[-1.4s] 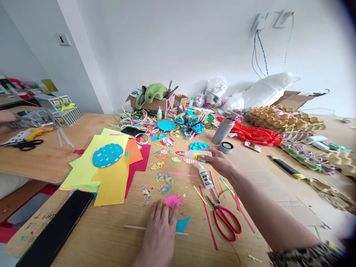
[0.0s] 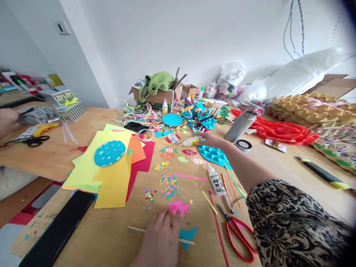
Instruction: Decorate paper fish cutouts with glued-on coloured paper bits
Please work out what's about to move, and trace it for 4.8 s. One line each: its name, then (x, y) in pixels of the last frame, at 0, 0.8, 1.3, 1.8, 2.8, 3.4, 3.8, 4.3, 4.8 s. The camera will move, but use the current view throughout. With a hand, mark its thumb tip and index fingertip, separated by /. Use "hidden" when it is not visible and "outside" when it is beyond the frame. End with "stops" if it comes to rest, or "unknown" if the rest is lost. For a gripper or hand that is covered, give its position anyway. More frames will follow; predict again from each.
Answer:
thin wooden stick: (161, 235) outside outside (225, 221) (196, 209) (192, 207) (220, 208) (207, 218) (207, 219)
left hand: (167, 230)/(180, 211) (168, 216)/(186, 213) (177, 215)/(198, 220) (181, 245)/(183, 234) (188, 247)/(177, 246) (187, 251)/(176, 251) (184, 245)/(177, 245) (185, 245)/(178, 234) (184, 244)/(180, 230)
right hand: (196, 144)/(193, 136) outside outside/(172, 257) (212, 205)/(205, 197) (188, 203)/(180, 197) (188, 205)/(178, 200) (207, 201)/(198, 196) (195, 209)/(188, 208) (194, 209)/(189, 211)

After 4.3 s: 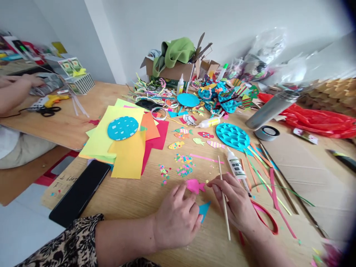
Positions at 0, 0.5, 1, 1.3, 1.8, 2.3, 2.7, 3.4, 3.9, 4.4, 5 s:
thin wooden stick: (224, 197) (225, 199) (219, 193) (213, 187) (212, 183) (213, 183) (217, 181) (223, 180) (229, 182) (218, 183) (222, 191)
pink paper fish: (195, 186) (195, 186) (195, 186) (194, 186) (193, 186) (195, 186) (198, 183) (200, 179) (202, 179) (197, 184) (199, 186)
blue triangular paper scrap: (204, 211) (204, 211) (204, 211) (204, 211) (204, 211) (204, 211) (204, 211) (201, 210) (218, 238) (212, 237) (212, 237)
left hand: (202, 217)/(194, 208) (200, 216)/(196, 204) (197, 211)/(194, 205) (197, 209)/(194, 204) (193, 207)/(192, 205) (192, 209)/(194, 204) (192, 207)/(194, 201) (196, 214)/(198, 207) outside/(218, 248) (203, 230)/(203, 217) (203, 214)/(194, 192)
right hand: (214, 187)/(207, 186) (214, 188)/(208, 188) (210, 186)/(206, 185) (209, 184)/(201, 178) (205, 185)/(199, 179) (207, 185)/(201, 177) (210, 181)/(206, 174) (213, 179)/(210, 173) (215, 179)/(214, 175) (209, 181)/(206, 178) (214, 185)/(208, 183)

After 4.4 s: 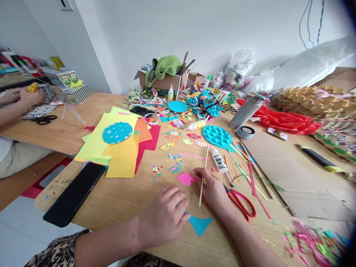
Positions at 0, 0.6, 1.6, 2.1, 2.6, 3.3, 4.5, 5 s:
thin wooden stick: (204, 176) (206, 181) (207, 182) (237, 189) (232, 145) (212, 145) (196, 141) (189, 142)
left hand: (190, 215)/(190, 205) (191, 205)/(183, 186) (192, 208)/(185, 187) (192, 207)/(186, 186) (192, 206)/(185, 185) (192, 206)/(185, 185) (191, 203)/(184, 187) (191, 203)/(185, 185)
right hand: (196, 175)/(193, 173) (200, 177)/(194, 176) (200, 178)/(195, 174) (221, 177)/(210, 165) (207, 146)/(201, 149) (197, 146)/(193, 152) (181, 147)/(182, 156) (177, 148)/(179, 157)

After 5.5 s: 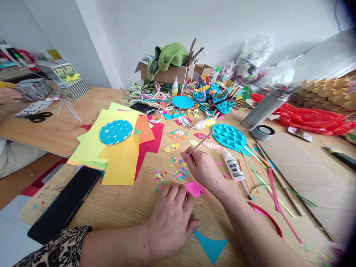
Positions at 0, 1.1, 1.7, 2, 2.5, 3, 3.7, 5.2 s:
thin wooden stick: (197, 146) (196, 146) (196, 145) (199, 143) (227, 164) (219, 172) (219, 175) (218, 176)
right hand: (183, 153)/(185, 162) (181, 153)/(185, 162) (179, 153)/(183, 164) (182, 150)/(184, 161) (201, 166)/(200, 177) (200, 176)/(201, 189) (198, 178)/(201, 189) (198, 179)/(200, 190)

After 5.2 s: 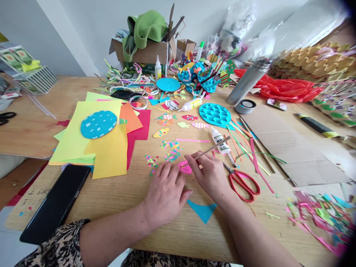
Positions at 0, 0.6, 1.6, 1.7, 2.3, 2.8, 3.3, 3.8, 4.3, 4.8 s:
thin wooden stick: (206, 151) (206, 152) (206, 153) (206, 153) (209, 152) (209, 152) (209, 152) (224, 151) (223, 145) (212, 131)
right hand: (187, 157)/(191, 167) (187, 157)/(190, 166) (188, 157)/(191, 167) (188, 157)/(191, 167) (188, 157)/(192, 166) (188, 156)/(192, 166) (188, 157)/(192, 167) (195, 150)/(192, 155) (197, 146)/(194, 147) (193, 140)/(193, 145)

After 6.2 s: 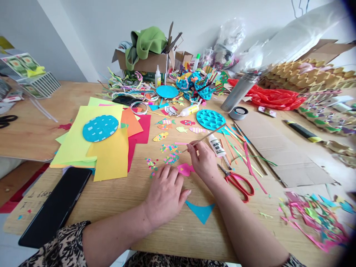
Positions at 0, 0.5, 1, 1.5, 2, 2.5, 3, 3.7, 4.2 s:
thin wooden stick: (203, 138) (202, 138) (209, 147) (217, 140) (200, 140) (206, 140) (207, 128) (194, 135) (205, 134)
right hand: (189, 145)/(189, 150) (188, 143)/(188, 148) (193, 157)/(194, 164) (197, 148)/(195, 155) (185, 147)/(185, 151) (189, 146)/(188, 151) (189, 139)/(192, 147) (181, 143)/(185, 149) (188, 142)/(189, 147)

